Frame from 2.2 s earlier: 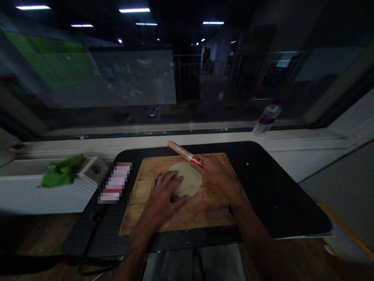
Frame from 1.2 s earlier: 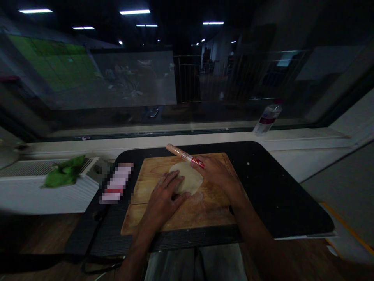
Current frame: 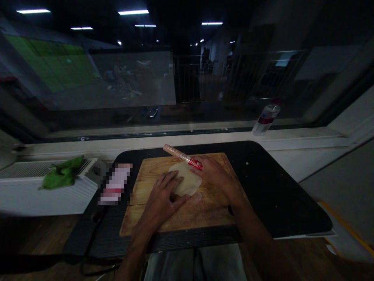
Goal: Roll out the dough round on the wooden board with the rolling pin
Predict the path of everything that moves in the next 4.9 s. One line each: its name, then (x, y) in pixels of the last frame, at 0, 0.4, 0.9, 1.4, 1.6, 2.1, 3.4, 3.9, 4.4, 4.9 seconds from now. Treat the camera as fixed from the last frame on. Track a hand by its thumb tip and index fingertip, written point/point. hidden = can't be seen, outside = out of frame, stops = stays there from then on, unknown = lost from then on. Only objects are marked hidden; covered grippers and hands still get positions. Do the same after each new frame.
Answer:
left hand: (185, 194)/(183, 179) (185, 194)/(183, 179) (185, 193)/(183, 180) (185, 192)/(183, 179) (185, 191)/(183, 179) (188, 192)/(184, 177) (179, 194)/(184, 181) stops
right hand: (191, 168)/(187, 158) (191, 167)/(186, 159) (191, 170)/(186, 163) stops

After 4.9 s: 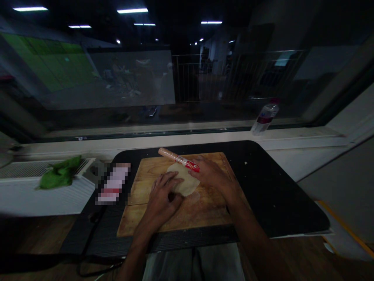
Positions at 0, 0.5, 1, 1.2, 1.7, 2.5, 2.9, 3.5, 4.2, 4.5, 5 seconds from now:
rolling pin with red and white label: (188, 164) (188, 164) (188, 164) (188, 163) (188, 164) (186, 176) (185, 183) (185, 182) (186, 199) (186, 197) (185, 189)
left hand: (176, 193)/(183, 181) (176, 191)/(183, 182) (178, 188)/(183, 181) (178, 188)/(183, 182) (177, 190)/(183, 182) (169, 179)/(170, 172) (170, 182)/(174, 179) (169, 175)/(169, 166) (168, 190)/(171, 181) (167, 193)/(171, 180) (168, 178)/(170, 172)
right hand: (189, 170)/(185, 165) (189, 170)/(185, 165) (189, 170)/(185, 166) (189, 170)/(185, 166) (189, 169)/(186, 165) (188, 165)/(189, 169) (195, 170)/(193, 163) (194, 169)/(194, 158) (199, 198)/(195, 181) (197, 192)/(194, 178) (196, 176)/(195, 165)

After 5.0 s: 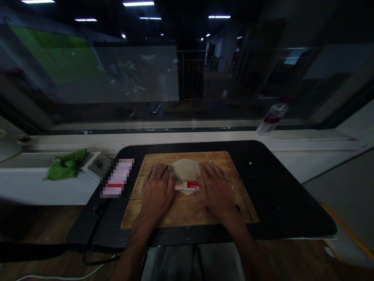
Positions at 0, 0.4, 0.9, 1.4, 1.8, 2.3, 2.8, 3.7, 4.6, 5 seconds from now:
rolling pin with red and white label: (188, 186) (189, 190) (189, 185) (189, 190) (189, 185) (189, 197) (188, 189) (187, 193) (186, 194) (187, 188)
left hand: (171, 174)/(174, 168) (170, 180)/(174, 174) (172, 176)/(174, 170) (170, 183)/(174, 176) (171, 180)/(174, 171) (171, 191)/(174, 181) (173, 183)/(175, 174) (170, 189)/(173, 181) (170, 188)/(171, 179) (172, 180)/(171, 171)
right hand: (199, 174)/(198, 163) (201, 181)/(199, 170) (199, 173)/(199, 163) (206, 180)/(205, 172) (208, 171)/(206, 165) (212, 189)/(209, 180) (209, 177)/(207, 170) (208, 185)/(205, 177) (206, 188)/(202, 180) (205, 179)/(202, 174)

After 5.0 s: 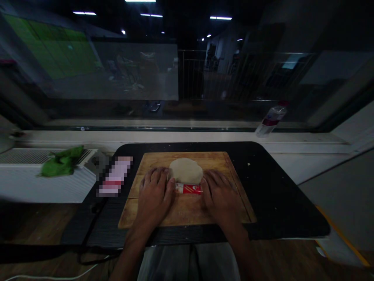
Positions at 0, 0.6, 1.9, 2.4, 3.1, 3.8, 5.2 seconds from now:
right hand: (204, 179)/(201, 174) (205, 185)/(201, 178) (204, 186)/(202, 177) (204, 185)/(201, 176) (203, 182)/(200, 179) (203, 187)/(200, 179) (204, 192)/(200, 182)

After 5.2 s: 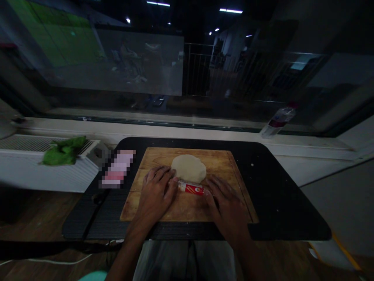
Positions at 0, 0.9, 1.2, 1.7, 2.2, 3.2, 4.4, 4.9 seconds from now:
rolling pin with red and white label: (188, 188) (188, 186) (188, 184) (188, 188) (188, 187) (188, 186) (188, 183) (188, 181)
left hand: (175, 178)/(177, 173) (175, 178)/(178, 172) (175, 178)/(177, 172) (174, 187)/(175, 174) (175, 182)/(175, 175) (174, 184)/(176, 173) (176, 179)/(177, 171) (177, 178)/(178, 170)
right hand: (207, 190)/(203, 180) (207, 184)/(204, 174) (206, 177)/(203, 171) (205, 181)/(203, 173) (206, 184)/(203, 175) (206, 185)/(202, 175) (206, 182)/(200, 175) (204, 177)/(200, 171)

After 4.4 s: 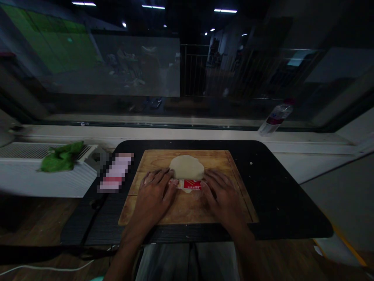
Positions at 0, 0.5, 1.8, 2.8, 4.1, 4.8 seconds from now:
rolling pin with red and white label: (186, 184) (187, 182) (186, 182) (187, 174) (189, 173) (186, 181)
left hand: (174, 181)/(175, 173) (175, 180)/(176, 171) (175, 180)/(175, 173) (177, 170)/(178, 167) (177, 168)/(178, 163) (172, 180)/(175, 172)
right hand: (204, 183)/(199, 176) (203, 178)/(199, 172) (202, 179)/(199, 174) (197, 166)/(195, 163) (202, 165)/(199, 160) (204, 177)/(201, 166)

